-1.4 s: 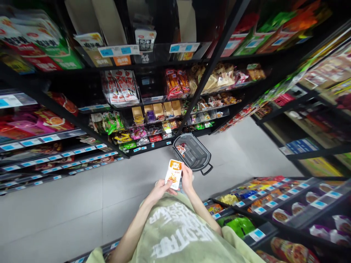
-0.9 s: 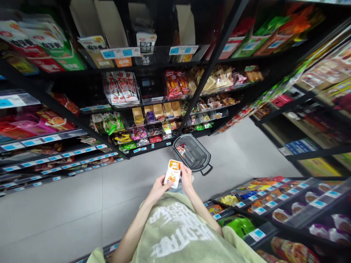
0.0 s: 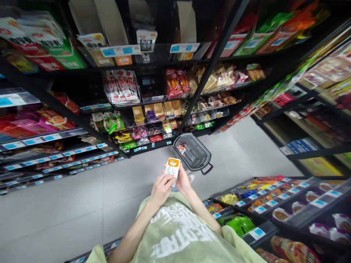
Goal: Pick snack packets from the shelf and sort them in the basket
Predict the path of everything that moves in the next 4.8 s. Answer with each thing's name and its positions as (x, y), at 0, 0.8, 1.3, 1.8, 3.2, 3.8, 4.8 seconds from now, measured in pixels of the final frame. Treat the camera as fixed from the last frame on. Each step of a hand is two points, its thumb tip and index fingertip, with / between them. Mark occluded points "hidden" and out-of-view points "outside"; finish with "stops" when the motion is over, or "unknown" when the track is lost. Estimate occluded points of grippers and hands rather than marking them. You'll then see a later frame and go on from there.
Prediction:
orange and white snack packet: (172, 171) (174, 172) (173, 172) (174, 174) (178, 173) stops
left hand: (170, 183)/(177, 179) (176, 190)/(183, 188) (174, 188)/(183, 186) (175, 189)/(184, 188) (178, 187)/(184, 185) (179, 189)/(182, 188) (177, 188)/(182, 189)
right hand: (180, 163)/(169, 163) (183, 161)/(168, 167) (182, 161)/(165, 170) (184, 162)/(167, 171) (186, 161)/(172, 168) (187, 162)/(173, 169) (189, 161)/(174, 167)

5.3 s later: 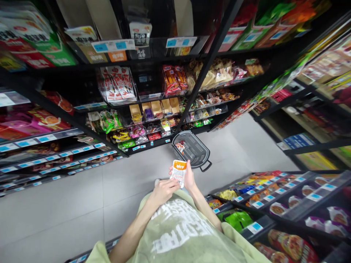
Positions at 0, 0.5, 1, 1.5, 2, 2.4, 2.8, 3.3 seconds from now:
orange and white snack packet: (178, 173) (179, 174) (179, 174) (178, 175) (174, 169) (174, 168) (171, 166) (180, 167)
left hand: (174, 186)/(181, 188) (172, 186)/(181, 188) (172, 187)/(181, 189) (172, 187)/(181, 189) (169, 179)/(170, 174) (170, 174)/(169, 176) (168, 172)/(169, 175) (178, 167)/(179, 164)
right hand: (189, 160)/(173, 167) (189, 161)/(173, 169) (189, 161)/(173, 168) (188, 162)/(173, 169) (185, 161)/(177, 158) (180, 162)/(177, 163) (171, 167)/(170, 164) (182, 166)/(181, 166)

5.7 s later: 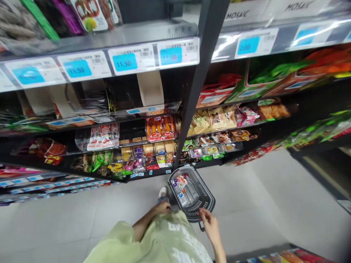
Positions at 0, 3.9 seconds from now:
right hand: (201, 211)/(199, 210) (125, 212)/(129, 211)

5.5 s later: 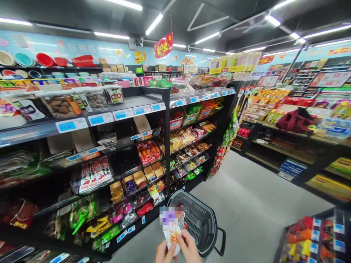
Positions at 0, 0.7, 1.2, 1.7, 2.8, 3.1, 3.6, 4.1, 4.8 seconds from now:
purple and white snack packet: (172, 233) (178, 239) (182, 244) (182, 244) (177, 244) (174, 245) (173, 244) (172, 241) (174, 239)
right hand: (177, 237)/(175, 244) (181, 236)/(176, 242) (184, 236)/(180, 244) (186, 236)/(186, 251) (181, 237)/(180, 253) (178, 239)/(177, 256) (177, 237)/(175, 251) (177, 235)/(174, 248) (179, 235)/(174, 245)

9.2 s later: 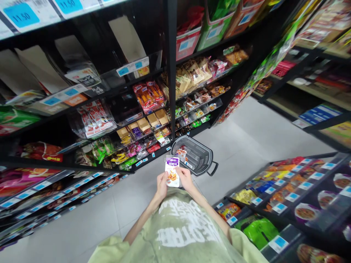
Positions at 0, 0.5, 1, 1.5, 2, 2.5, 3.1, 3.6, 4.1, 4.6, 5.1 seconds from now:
purple and white snack packet: (172, 172) (176, 167) (178, 166) (177, 167) (177, 167) (178, 168) (173, 172) (171, 173) (175, 170) (176, 174) (169, 169)
left hand: (167, 173)/(172, 177) (167, 171)/(169, 178) (169, 172)/(170, 179) (171, 173)/(168, 181) (170, 173)/(167, 181) (172, 174)/(169, 182) (170, 173)/(172, 172) (168, 174)/(170, 173) (169, 173)/(166, 177) (177, 180)/(176, 169) (170, 174)/(168, 168)
right hand: (176, 168)/(175, 176) (181, 165)/(178, 171) (183, 164)/(180, 170) (182, 165)/(179, 171) (182, 165)/(179, 171) (183, 165)/(179, 170) (177, 168)/(173, 174) (175, 169)/(172, 176) (179, 166)/(177, 174) (177, 169)/(176, 177) (177, 168)/(175, 169)

